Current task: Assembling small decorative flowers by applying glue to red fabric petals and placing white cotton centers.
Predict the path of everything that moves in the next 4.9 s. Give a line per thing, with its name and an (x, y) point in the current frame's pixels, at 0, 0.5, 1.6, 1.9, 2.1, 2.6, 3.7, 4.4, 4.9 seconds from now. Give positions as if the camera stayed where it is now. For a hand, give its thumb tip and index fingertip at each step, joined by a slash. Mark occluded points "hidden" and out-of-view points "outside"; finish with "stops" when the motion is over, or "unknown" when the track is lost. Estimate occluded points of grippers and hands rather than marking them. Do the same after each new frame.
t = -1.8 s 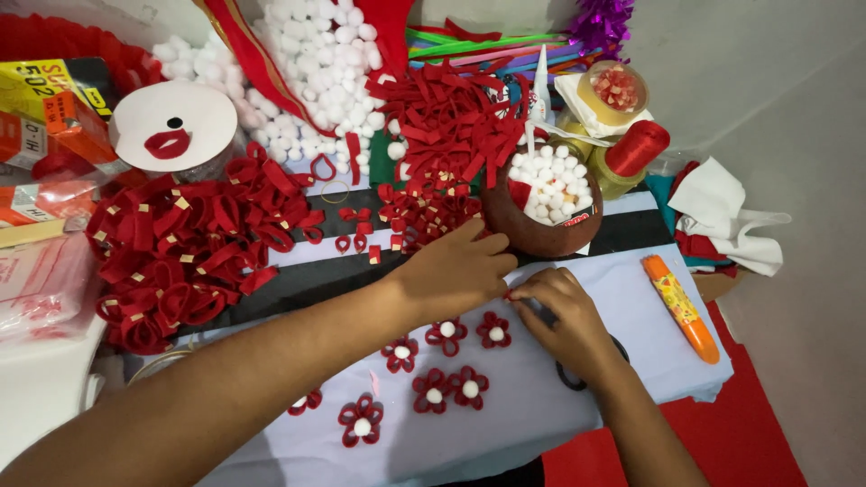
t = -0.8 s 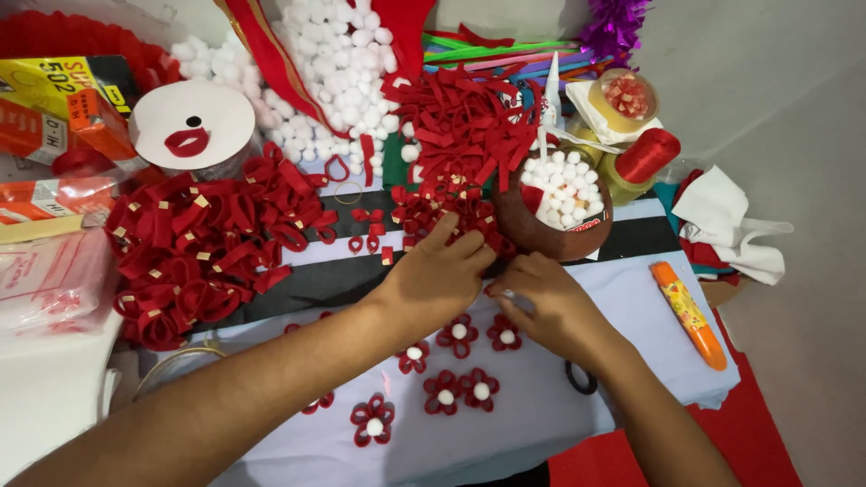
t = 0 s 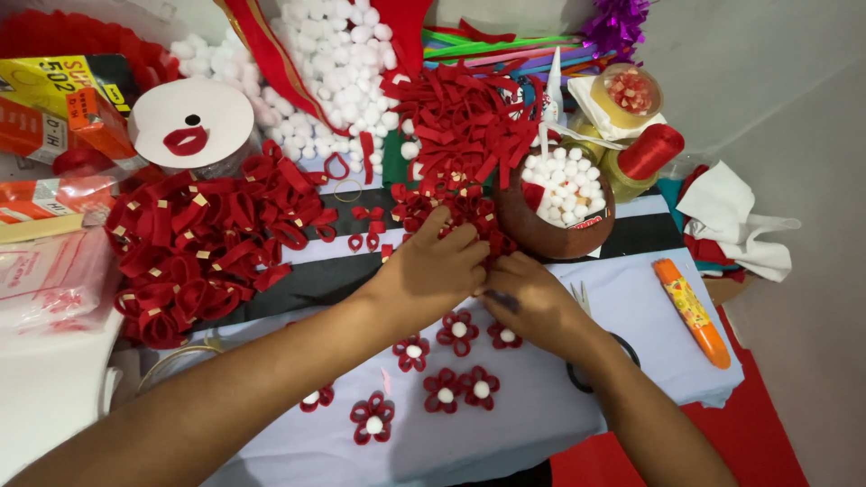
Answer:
red fabric loop petal: hidden hidden hidden hidden hidden (491, 260) (526, 239) (520, 241) (527, 236)
red fabric loop petal: hidden hidden hidden hidden hidden hidden (514, 243) (496, 234) (485, 209)
left hand: (464, 273)/(461, 278) (461, 262)/(463, 272) (441, 250)/(444, 248) (398, 247)/(389, 252) (378, 274)/(372, 277) (402, 387)/(384, 396) (464, 432)/(465, 437) (503, 253)/(489, 220) (474, 231)/(475, 223)
right hand: (474, 296)/(482, 294) (474, 293)/(483, 289) (507, 260)/(512, 261) (507, 259)/(505, 252) (496, 264)/(491, 250) (493, 274)/(491, 261) (533, 248)/(539, 247) (529, 247)/(532, 241) (534, 247)/(537, 240)

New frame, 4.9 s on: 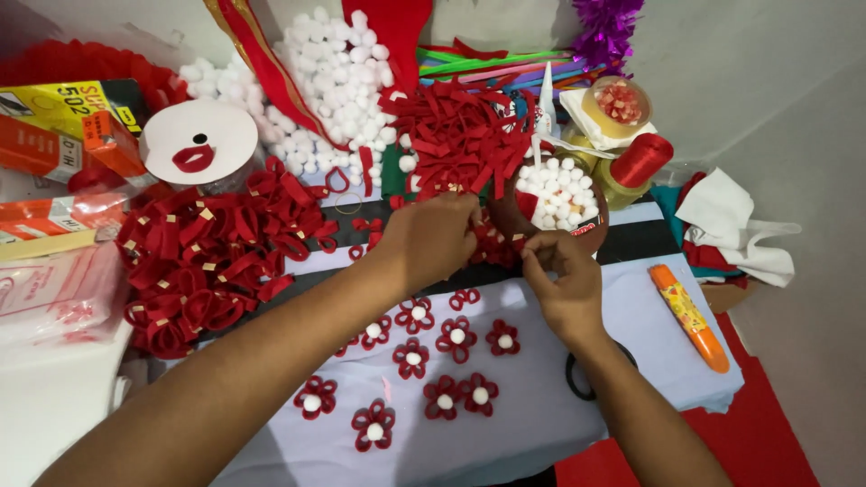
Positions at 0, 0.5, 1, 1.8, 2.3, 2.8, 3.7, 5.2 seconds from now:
red fabric loop petal: (520, 242) (521, 244) (518, 243) (515, 246) (503, 253) (503, 252) (502, 253) (521, 271)
left hand: (468, 238)/(470, 230) (437, 225)/(449, 203) (429, 224)/(439, 203) (438, 239)/(449, 219) (482, 261)/(491, 245) (472, 262)/(482, 245) (478, 267)/(493, 242) (427, 322)/(430, 306)
right hand: (528, 252)/(530, 245) (530, 252)/(532, 245) (529, 254)/(531, 249) (524, 255)/(529, 248) (510, 260)/(515, 253) (512, 260)/(515, 254) (510, 263)/(512, 259) (531, 282)/(530, 276)

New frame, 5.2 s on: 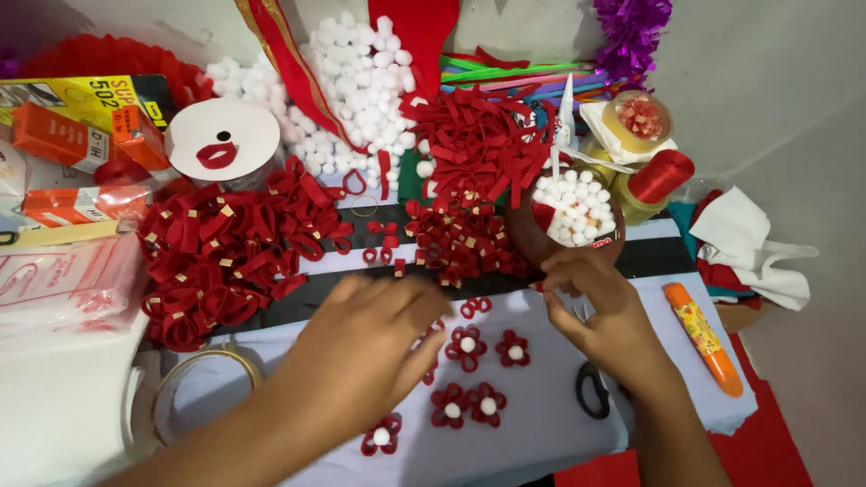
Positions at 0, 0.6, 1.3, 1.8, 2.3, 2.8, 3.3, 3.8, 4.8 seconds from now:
red fabric loop petal: (537, 285) (520, 313) (490, 323) (490, 317) (483, 306) (485, 310) hidden hidden (493, 311)
left hand: (442, 335)/(445, 318) (275, 478)/(280, 471) (282, 454)/(290, 449) (286, 449)/(294, 451) (288, 453)/(297, 449) (291, 453)/(301, 447) (294, 451)/(304, 447) (292, 449)/(303, 441) (291, 445)/(303, 439)
right hand: (547, 298)/(546, 291) (532, 323)/(521, 317) (495, 334)/(496, 337) (491, 334)/(493, 328) (477, 312)/(483, 304) (474, 310)/(484, 317) (488, 312)/(463, 319) (487, 306)/(473, 310) (501, 327)/(501, 329)

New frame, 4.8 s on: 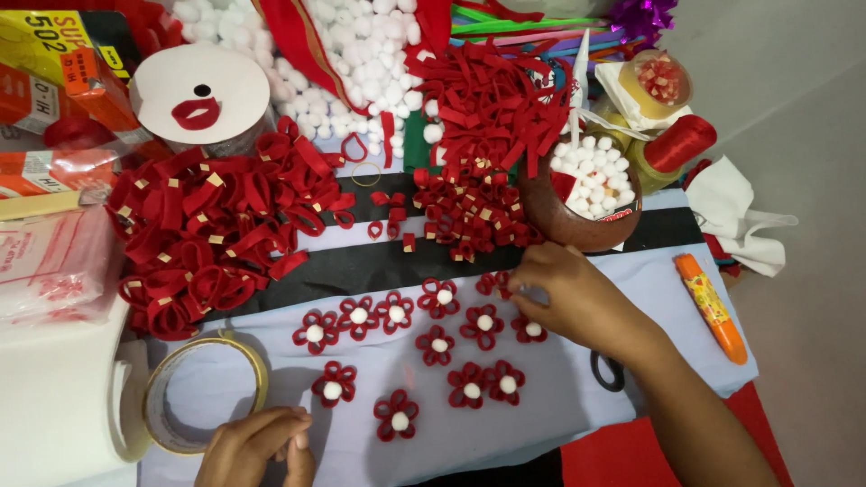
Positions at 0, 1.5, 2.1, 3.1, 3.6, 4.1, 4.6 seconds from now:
red fabric loop petal: hidden hidden hidden (553, 213) (473, 456) (476, 484) (490, 459)
left hand: (297, 428)/(309, 421) (301, 428)/(309, 421) (295, 425)/(308, 417) (304, 420)/(314, 416) (429, 453)/(439, 434) (468, 459)/(465, 463) (472, 439)/(481, 451)
right hand: (513, 300)/(513, 301) (513, 304)/(520, 300) (516, 195)/(517, 192) (565, 213)/(562, 213) (518, 482)/(521, 486) (482, 479)/(487, 483) (493, 481)/(506, 463)

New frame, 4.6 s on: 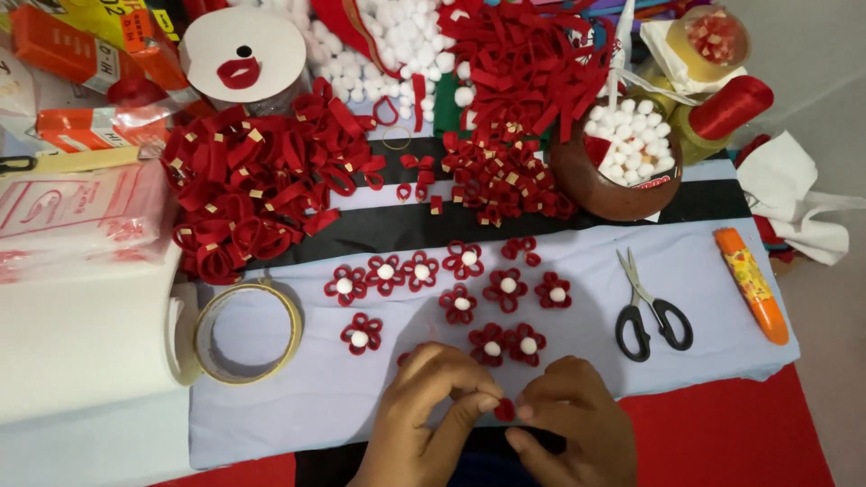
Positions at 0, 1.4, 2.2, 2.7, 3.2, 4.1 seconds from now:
red fabric loop petal: (505, 409) (528, 265) (520, 270) hidden hidden (525, 258)
left hand: (488, 388)/(496, 400) (356, 396)/(375, 395) (501, 318)/(509, 320) (517, 217)/(514, 229) (516, 222)/(507, 235) (519, 217)/(508, 221)
right hand: (507, 430)/(520, 414) (529, 279)/(527, 267) (523, 277)/(528, 275) (537, 255)/(535, 247) (529, 253)/(534, 245) (543, 225)/(533, 219)

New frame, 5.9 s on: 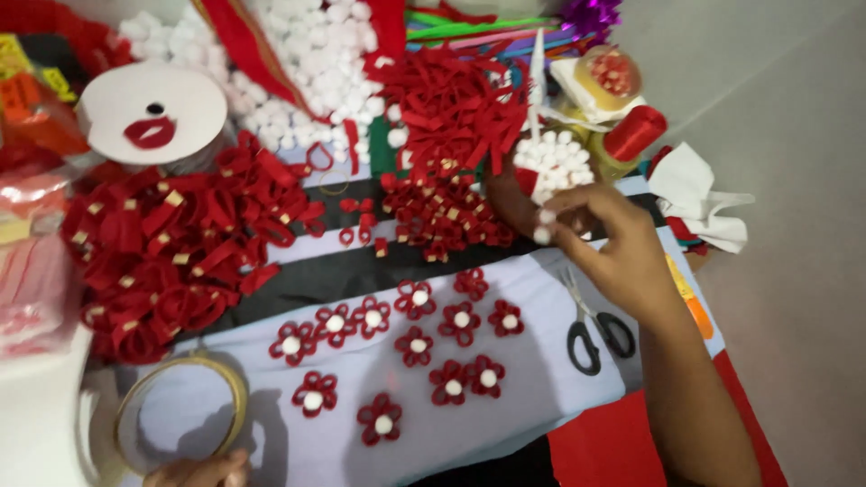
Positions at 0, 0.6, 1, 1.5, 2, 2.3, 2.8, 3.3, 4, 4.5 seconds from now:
small white cotton ball: (543, 234) (598, 189) (633, 247) (679, 323) stops
small white cotton ball: (547, 215) (598, 168) (583, 171) (568, 174) (554, 177) (566, 221) (488, 279) (470, 279) stops
left hand: (219, 457)/(237, 451) (237, 452)/(248, 450) (238, 451)/(248, 447) (233, 451)/(244, 444) (228, 451)/(244, 447) (233, 455)/(245, 449) (247, 458)/(255, 444) (246, 456)/(254, 444) (248, 455)/(257, 444) (236, 454)/(245, 443)
right hand: (553, 225)/(549, 213) (597, 170)/(606, 163) (588, 163)/(577, 155) (603, 210)/(594, 207) (562, 186)/(554, 178) (572, 230)/(563, 221) (495, 290)/(485, 276) (476, 288)/(463, 275) (520, 283)/(511, 271) (556, 343)/(550, 344)

